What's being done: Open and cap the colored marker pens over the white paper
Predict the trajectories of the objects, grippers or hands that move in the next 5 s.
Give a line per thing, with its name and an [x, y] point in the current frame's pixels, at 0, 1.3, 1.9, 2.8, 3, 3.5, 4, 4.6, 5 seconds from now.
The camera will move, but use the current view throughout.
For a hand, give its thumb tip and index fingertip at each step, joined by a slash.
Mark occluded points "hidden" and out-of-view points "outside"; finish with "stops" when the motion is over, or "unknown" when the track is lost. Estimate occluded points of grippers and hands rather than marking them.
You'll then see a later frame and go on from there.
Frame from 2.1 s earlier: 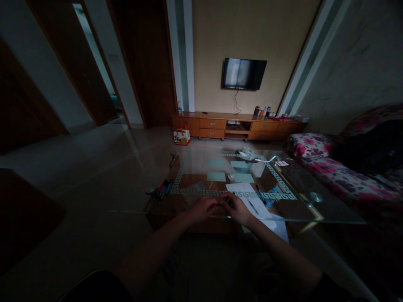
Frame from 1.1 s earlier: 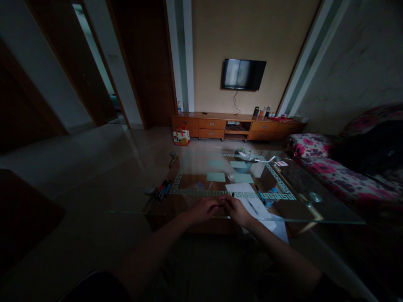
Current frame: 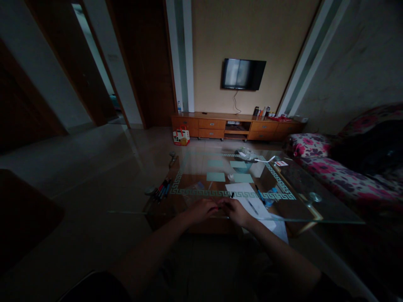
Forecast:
red and black marker pen: [218, 207] [212, 199] [212, 199] [212, 199] [213, 199] [213, 199] [215, 199] stops
left hand: [218, 211]/[219, 212] [212, 203]/[212, 202] [213, 203]/[212, 202] [213, 203]/[212, 202] stops
right hand: [222, 205]/[216, 206] [237, 190]/[234, 187] [228, 206]/[229, 191] [235, 192]/[231, 187] [233, 193]/[231, 185] [233, 192]/[230, 189] [231, 193]/[228, 191] [229, 194]/[226, 192] [228, 194]/[226, 195]

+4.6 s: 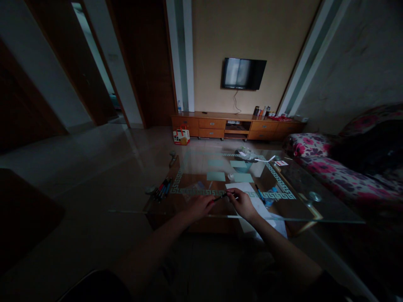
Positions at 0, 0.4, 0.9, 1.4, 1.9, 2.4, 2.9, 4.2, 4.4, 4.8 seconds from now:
right hand: [229, 193]/[226, 192] [229, 194]/[226, 194] [227, 196]/[225, 198] [224, 200]/[223, 201] [223, 202]/[221, 203] [222, 203]/[220, 204] [226, 197]/[224, 201] [230, 203]/[227, 196] [232, 200]/[227, 195] [230, 197]/[229, 195]

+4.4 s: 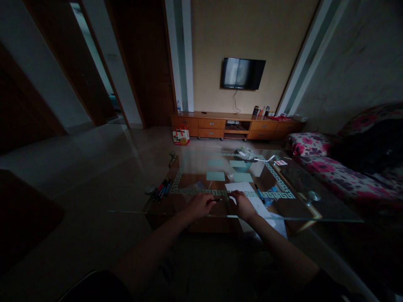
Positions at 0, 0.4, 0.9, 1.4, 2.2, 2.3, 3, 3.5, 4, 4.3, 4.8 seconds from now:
right hand: [231, 200]/[226, 195] [230, 197]/[228, 195] [226, 197]/[227, 196] [224, 200]/[225, 198] [223, 203]/[222, 199] [223, 204]/[222, 199] [222, 203]/[221, 202] [222, 201]/[223, 208] [223, 201]/[223, 203] [223, 199]/[225, 207] [224, 198]/[225, 208]

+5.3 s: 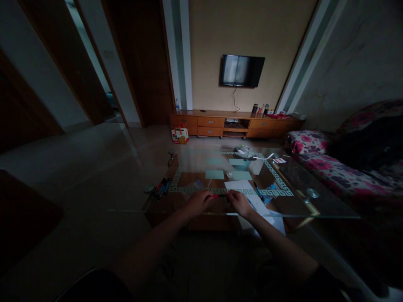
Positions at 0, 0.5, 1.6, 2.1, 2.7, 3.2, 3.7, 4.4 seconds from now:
red and black marker pen: [216, 195] [216, 195] [220, 200] [219, 200] [224, 193] [265, 185] [260, 189] [260, 190]
left hand: [213, 198]/[213, 200] [213, 200]/[214, 197] [218, 215]/[221, 203] [217, 214]/[220, 204] [219, 217]/[222, 198] [216, 214]/[221, 201] [216, 213]/[220, 202] [216, 212]/[219, 204]
right hand: [227, 192]/[228, 201] [228, 190]/[229, 200] [223, 195]/[222, 200] [221, 197]/[220, 202] [225, 194]/[225, 194] [265, 186]/[264, 186] [264, 190]/[262, 191] [262, 192]/[260, 192]

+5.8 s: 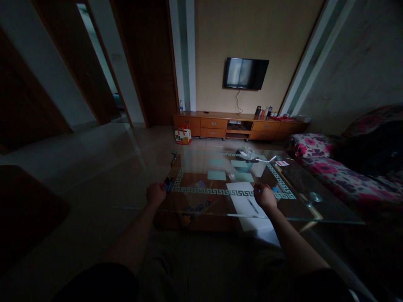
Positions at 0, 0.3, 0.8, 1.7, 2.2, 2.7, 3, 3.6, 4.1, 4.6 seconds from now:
red and black marker pen: hidden [165, 183] [172, 182] [188, 178] [211, 193] [216, 197] [215, 196] [214, 191] [215, 198] [218, 201]
right hand: [256, 187]/[255, 187] [255, 189]/[254, 189] [253, 191]/[252, 190] [246, 191]/[244, 191] [228, 195]/[227, 191] [229, 192]/[228, 198] [229, 192]/[229, 201] [230, 192]/[230, 198] [226, 197]/[228, 203] [223, 196]/[226, 208]

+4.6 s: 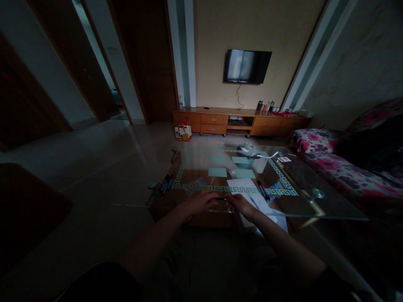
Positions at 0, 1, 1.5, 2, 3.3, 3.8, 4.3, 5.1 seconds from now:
red and black marker pen: [219, 199] [219, 198] [219, 196] [217, 194] [216, 194] [209, 187] stops
left hand: [217, 204]/[219, 201] [217, 201]/[218, 202] [216, 198]/[217, 199] [215, 197]/[215, 197] [214, 196]/[214, 195] [209, 189]/[209, 189] stops
right hand: [224, 194]/[227, 205] [224, 195]/[224, 203] [224, 194]/[224, 203] [224, 194]/[225, 197] [225, 192]/[226, 194] [225, 189]/[223, 188] [221, 192]/[216, 189] [221, 187]/[220, 180]

